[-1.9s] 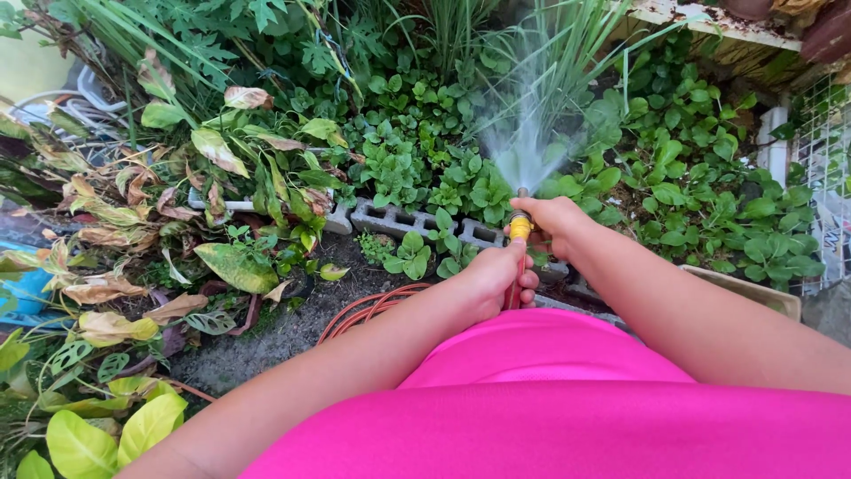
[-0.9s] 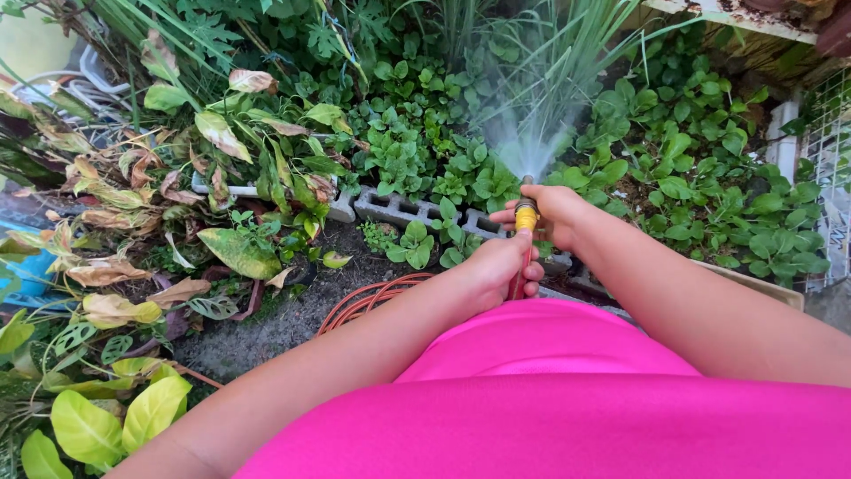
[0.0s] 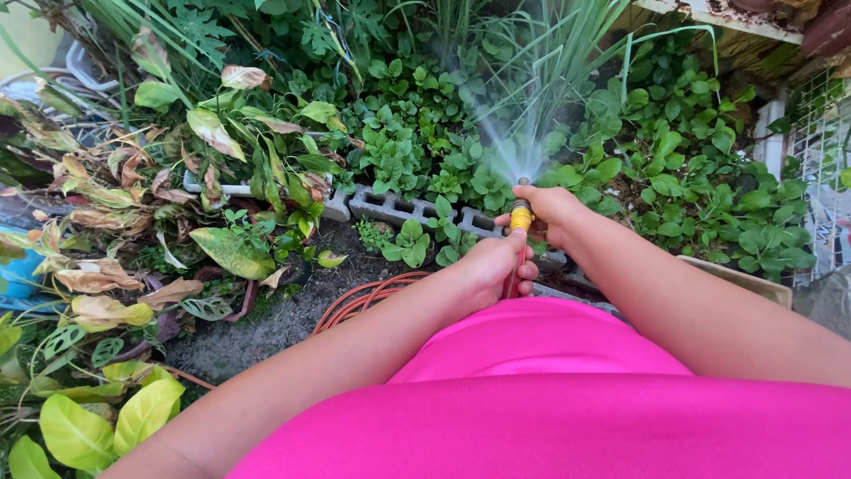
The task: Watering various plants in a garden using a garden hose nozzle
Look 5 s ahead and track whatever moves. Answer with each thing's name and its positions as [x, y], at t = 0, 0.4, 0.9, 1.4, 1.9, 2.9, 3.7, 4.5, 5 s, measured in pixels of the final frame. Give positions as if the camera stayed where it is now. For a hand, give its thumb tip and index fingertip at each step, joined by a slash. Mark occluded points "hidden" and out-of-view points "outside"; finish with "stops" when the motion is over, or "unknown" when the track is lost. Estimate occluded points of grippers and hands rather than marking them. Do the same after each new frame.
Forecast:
orange garden hose with spray nozzle: [520, 218] [519, 221] [518, 221] [521, 221] [517, 216] [498, 217] [539, 197] [543, 196] [549, 194]
left hand: [521, 231]/[531, 252] [521, 231]/[532, 252] [522, 233]/[531, 255] [524, 233]/[534, 254] [532, 232]/[541, 255] [510, 223]/[524, 244] [544, 203]/[552, 228] [551, 203]/[558, 227] [557, 200]/[563, 226]
right hand: [511, 186]/[519, 199] [519, 189]/[505, 208] [507, 188]/[505, 209] [513, 188]/[507, 211] [499, 181]/[496, 203] [486, 188]/[482, 209] [542, 164]/[526, 183] [546, 162]/[531, 181] [553, 160]/[535, 180]

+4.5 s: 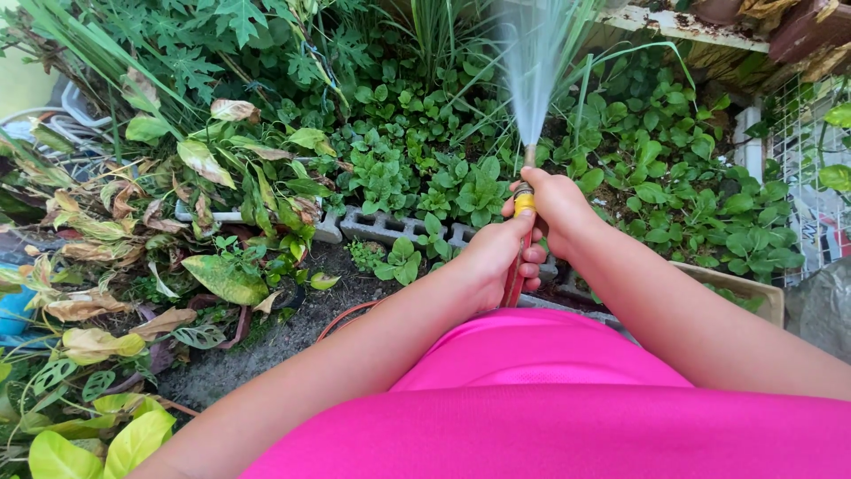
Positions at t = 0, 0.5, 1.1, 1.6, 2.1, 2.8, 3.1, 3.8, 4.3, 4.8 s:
orange garden hose with spray nozzle: [524, 204] [530, 201] [521, 209] [499, 221] [478, 225] [481, 230] [492, 234] [507, 243] [504, 250] [523, 260]
left hand: [531, 210]/[539, 233] [536, 207]/[544, 231] [528, 212]/[537, 235] [507, 224]/[516, 242] [484, 228]/[496, 246] [487, 235]/[499, 252] [497, 238]/[508, 256] [513, 248]/[523, 267] [511, 254]/[520, 273] [530, 264]/[537, 284]
right hand: [524, 171]/[512, 190] [531, 168]/[516, 189] [515, 178]/[506, 199] [482, 205]/[499, 214] [466, 210]/[467, 230] [463, 208]/[470, 223] [487, 204]/[476, 225] [501, 218]/[488, 232] [503, 228]/[487, 241] [521, 230]/[505, 249]

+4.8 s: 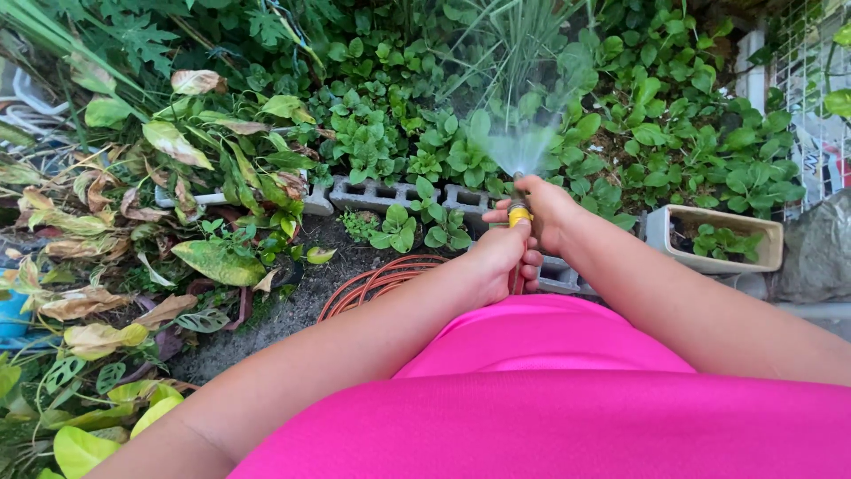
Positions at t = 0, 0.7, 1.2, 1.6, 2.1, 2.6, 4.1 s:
orange garden hose with spray nozzle: [519, 216] [526, 224] [527, 227] [534, 234] [537, 238] [537, 237] [588, 180]
left hand: [526, 219]/[534, 239] [533, 228]/[541, 249] [535, 231]/[542, 251] [541, 240]/[548, 261] [541, 243]/[550, 263] [541, 244]/[546, 265] [555, 200]/[566, 245]
right hand: [515, 184]/[499, 205] [512, 200]/[514, 213] [524, 198]/[505, 214] [521, 208]/[518, 227] [553, 214]/[534, 240] [546, 274]/[539, 279] [579, 206]/[564, 221]

